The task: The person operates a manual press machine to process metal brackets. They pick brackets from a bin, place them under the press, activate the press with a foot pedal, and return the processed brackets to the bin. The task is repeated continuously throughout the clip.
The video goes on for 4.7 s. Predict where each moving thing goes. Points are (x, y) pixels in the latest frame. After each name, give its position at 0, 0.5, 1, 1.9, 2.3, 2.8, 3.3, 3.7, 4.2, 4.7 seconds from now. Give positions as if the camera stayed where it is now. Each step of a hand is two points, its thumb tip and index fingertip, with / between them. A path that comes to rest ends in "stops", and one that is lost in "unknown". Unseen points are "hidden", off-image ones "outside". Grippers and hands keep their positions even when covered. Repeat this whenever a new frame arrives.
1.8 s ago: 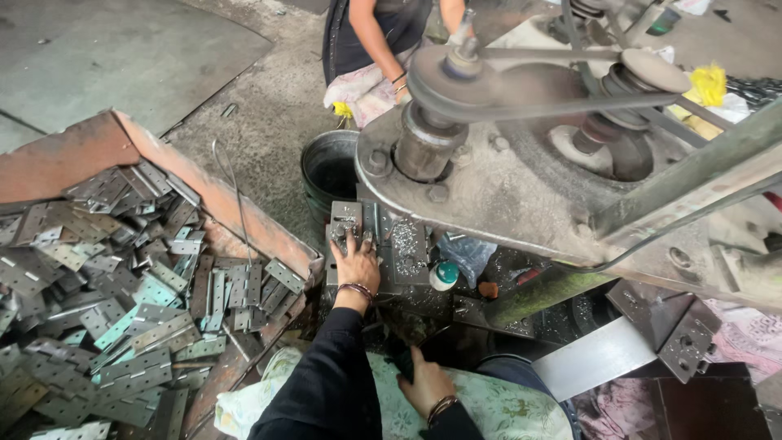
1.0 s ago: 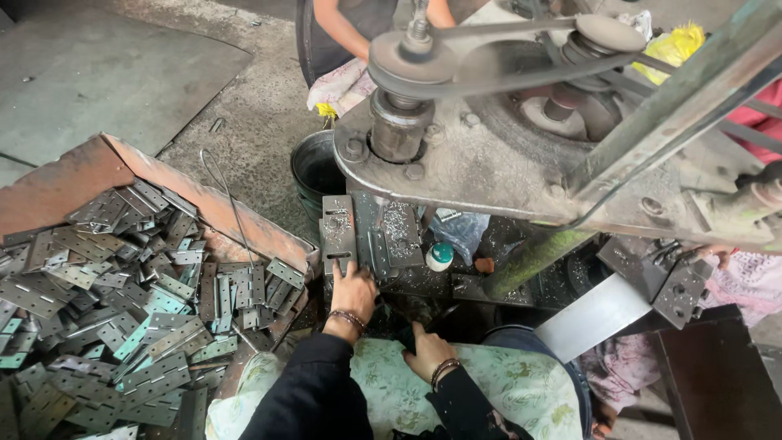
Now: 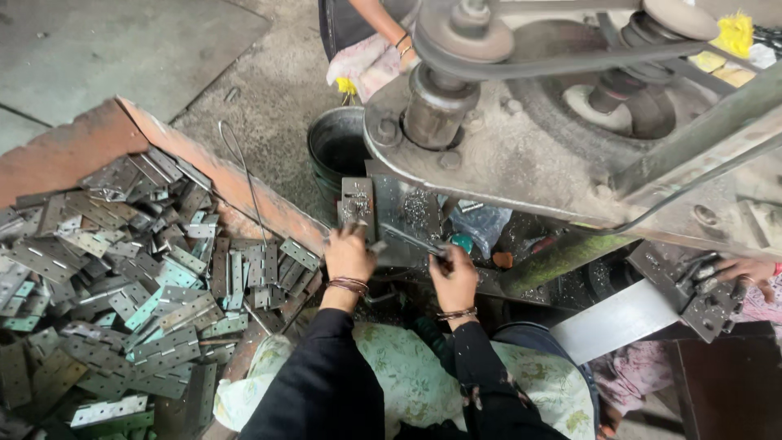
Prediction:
lever with dark green grip: (428, 334) (428, 334) (416, 332) (415, 345) (413, 350) (412, 351) (428, 327) (428, 323) (422, 331) (404, 337)
steel hinge bracket: (404, 246) (383, 246) (383, 231) (383, 216) (380, 208) stops
steel hinge bracket: hidden hidden hidden hidden hidden hidden hidden (182, 338) (143, 353) (246, 302)
left hand: (381, 248)/(361, 229) (380, 279)/(376, 265) (386, 256)/(379, 252) (385, 247)/(378, 245) (382, 241)/(376, 238) (385, 238)/(380, 226) (359, 247)/(350, 235) (211, 343)/(194, 327) (188, 353)/(144, 347) (199, 273)/(183, 242)
right hand: (428, 259)/(437, 248) (404, 301)/(407, 279) (414, 351)/(427, 313) (413, 367)/(428, 334) (412, 367)/(427, 334) (411, 362)/(425, 327) (430, 342)/(440, 311) (436, 340)/(446, 305) (426, 353)/(437, 315) (400, 348)/(409, 316)

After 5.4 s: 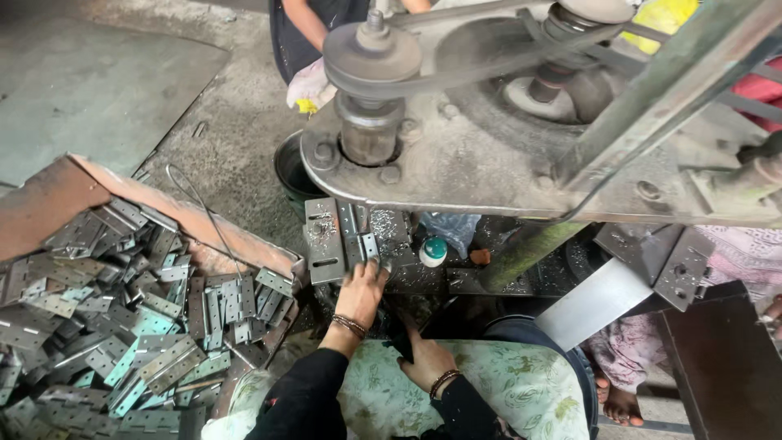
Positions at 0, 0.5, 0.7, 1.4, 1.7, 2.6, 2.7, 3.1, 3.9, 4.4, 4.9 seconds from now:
lever with dark green grip: (400, 340) (401, 343) (400, 356) (406, 349) (402, 357) (405, 353) (404, 349) (407, 346) (412, 345) (402, 317) (410, 353)
steel hinge bracket: (362, 251) (357, 250) (354, 236) (354, 226) (350, 225) (356, 230) (355, 238) (362, 267) (385, 264) (364, 254) (359, 241)
left hand: (370, 286)/(382, 263) (361, 274)/(354, 269) (367, 276)/(354, 268) (362, 261)/(355, 248) (354, 251)/(349, 240) (355, 262)/(353, 251) (362, 269)/(354, 259) (362, 301)/(360, 286) (346, 266)/(345, 251) (365, 281)/(360, 274) (364, 275)/(359, 269)
right hand: (400, 361)/(410, 317) (405, 367)/(413, 328) (400, 374)/(411, 341) (409, 372)/(419, 335) (402, 373)/(412, 337) (408, 376)/(419, 343) (406, 370)/(418, 336) (406, 362)/(419, 329) (412, 274)/(419, 259) (401, 323)/(403, 300) (411, 374)/(420, 339)

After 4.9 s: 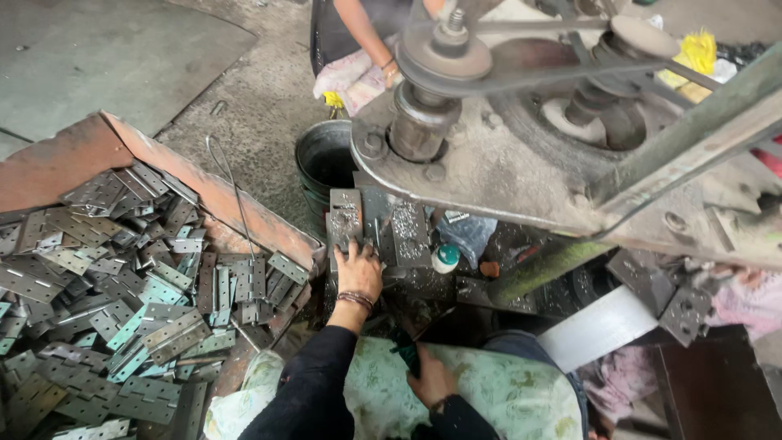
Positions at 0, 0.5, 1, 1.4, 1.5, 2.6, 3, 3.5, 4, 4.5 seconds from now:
lever with dark green grip: (407, 353) (407, 352) (407, 354) (402, 354) (409, 361) (422, 335) (411, 345) (411, 345) (409, 346) (403, 358)
steel hinge bracket: (376, 236) (376, 227) (375, 220) (374, 215) (378, 216) (373, 212) (373, 212) (373, 212) (373, 212) hidden
steel hinge bracket: hidden hidden hidden hidden hidden (174, 377) (282, 254) (377, 253) (376, 240) (370, 232)
left hand: (376, 269)/(371, 263) (376, 258)/(372, 252) (380, 257)/(371, 249) (383, 251)/(372, 241) (384, 251)/(372, 239) (202, 398)/(180, 376) (280, 276)/(278, 251) (388, 301)/(389, 278) (381, 273)/(371, 262) (375, 268)/(368, 260)
right hand: (407, 373)/(419, 341) (405, 373)/(418, 339) (407, 375)/(419, 343) (404, 376)/(416, 343) (408, 379)/(420, 347) (422, 354)/(433, 322) (407, 364)/(420, 329) (407, 364)/(422, 329) (405, 367)/(421, 330) (404, 377)/(418, 347)

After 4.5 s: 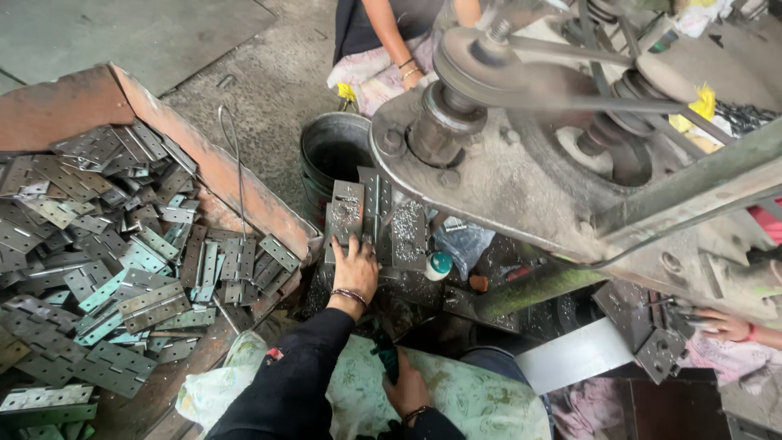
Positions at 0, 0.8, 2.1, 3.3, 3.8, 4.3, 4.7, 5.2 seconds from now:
lever with dark green grip: (387, 357) (393, 357) (398, 349) (386, 340) (398, 337) (383, 357) (394, 353) (395, 354)
steel hinge bracket: (374, 227) (375, 222) (378, 253) (377, 255) (377, 249) (371, 237) (376, 229) (375, 220)
left hand: (375, 264)/(368, 255) (369, 248)/(362, 249) (368, 291)/(365, 284) (371, 275)/(368, 252) (377, 279)/(379, 255) (368, 264)/(363, 253) (371, 256)/(367, 246) (367, 242)/(361, 237)
right hand: (386, 377)/(404, 348) (387, 377)/(404, 346) (392, 364)/(409, 333) (384, 294)/(387, 268) (394, 350)/(405, 321) (381, 377)/(397, 338) (389, 371)/(407, 341) (388, 374)/(404, 344)

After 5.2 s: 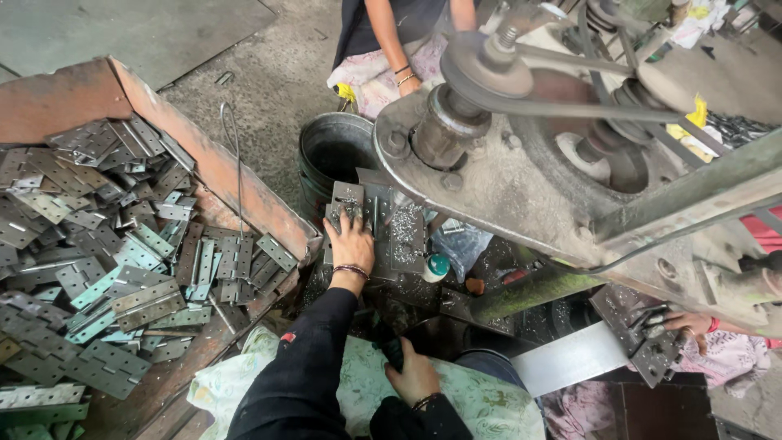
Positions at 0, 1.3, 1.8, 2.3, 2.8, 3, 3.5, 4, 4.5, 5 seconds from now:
lever with dark green grip: (392, 350) (410, 332) (404, 331) (398, 335) (396, 335) (398, 338) (398, 338) (398, 341) (396, 346) (397, 350)
steel hinge bracket: hidden hidden (138, 338) (151, 282) (371, 240) (379, 240) (379, 239) (381, 233) (383, 224) (383, 216)
left hand: (367, 237)/(361, 233) (317, 262)/(314, 247) (172, 350)/(155, 331) (168, 298)/(159, 268) (348, 252)/(356, 231) (376, 265)/(366, 250) (380, 264)/(372, 257) (374, 259)/(371, 254) (377, 260)/(372, 256) (376, 252)/(373, 245)
right hand: (386, 369)/(402, 340) (406, 347)/(417, 320) (406, 348)/(421, 320) (395, 357)/(413, 326) (390, 354)/(408, 324) (391, 353)/(410, 324) (390, 356)/(408, 324) (392, 359)/(409, 330) (392, 368)/(408, 340) (393, 366)/(409, 336)

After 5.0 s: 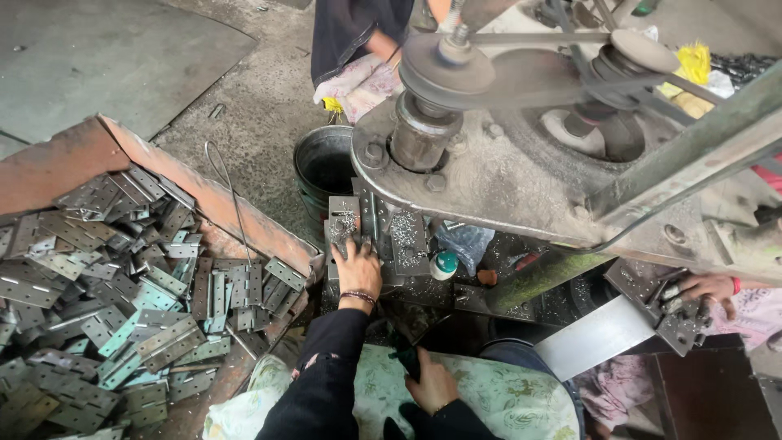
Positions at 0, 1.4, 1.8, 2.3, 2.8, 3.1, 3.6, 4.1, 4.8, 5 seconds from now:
lever with dark green grip: (408, 359) (404, 351) (408, 350) (399, 343) (399, 343) (398, 319) (401, 361) (401, 364) (402, 354) (410, 351)
steel hinge bracket: (374, 225) (371, 237) (374, 266) (397, 266) (376, 261) (376, 256) (376, 243) (372, 232) (368, 219) (371, 214)
left hand: (372, 263)/(369, 256) (377, 276)/(366, 265) (369, 297)/(370, 278) (368, 273)/(366, 257) (363, 275)/(355, 254) (379, 284)/(375, 273) (378, 273)/(373, 259) (371, 262)/(367, 247) (374, 260)/(369, 244) (374, 256)/(369, 242)
right hand: (407, 376)/(420, 342) (403, 371)/(418, 337) (403, 367)/(419, 333) (414, 310)/(429, 285) (392, 301)/(384, 271) (396, 315)/(399, 284) (403, 384)/(414, 345) (401, 381)/(412, 345) (404, 378)/(415, 345) (406, 371)/(419, 338)

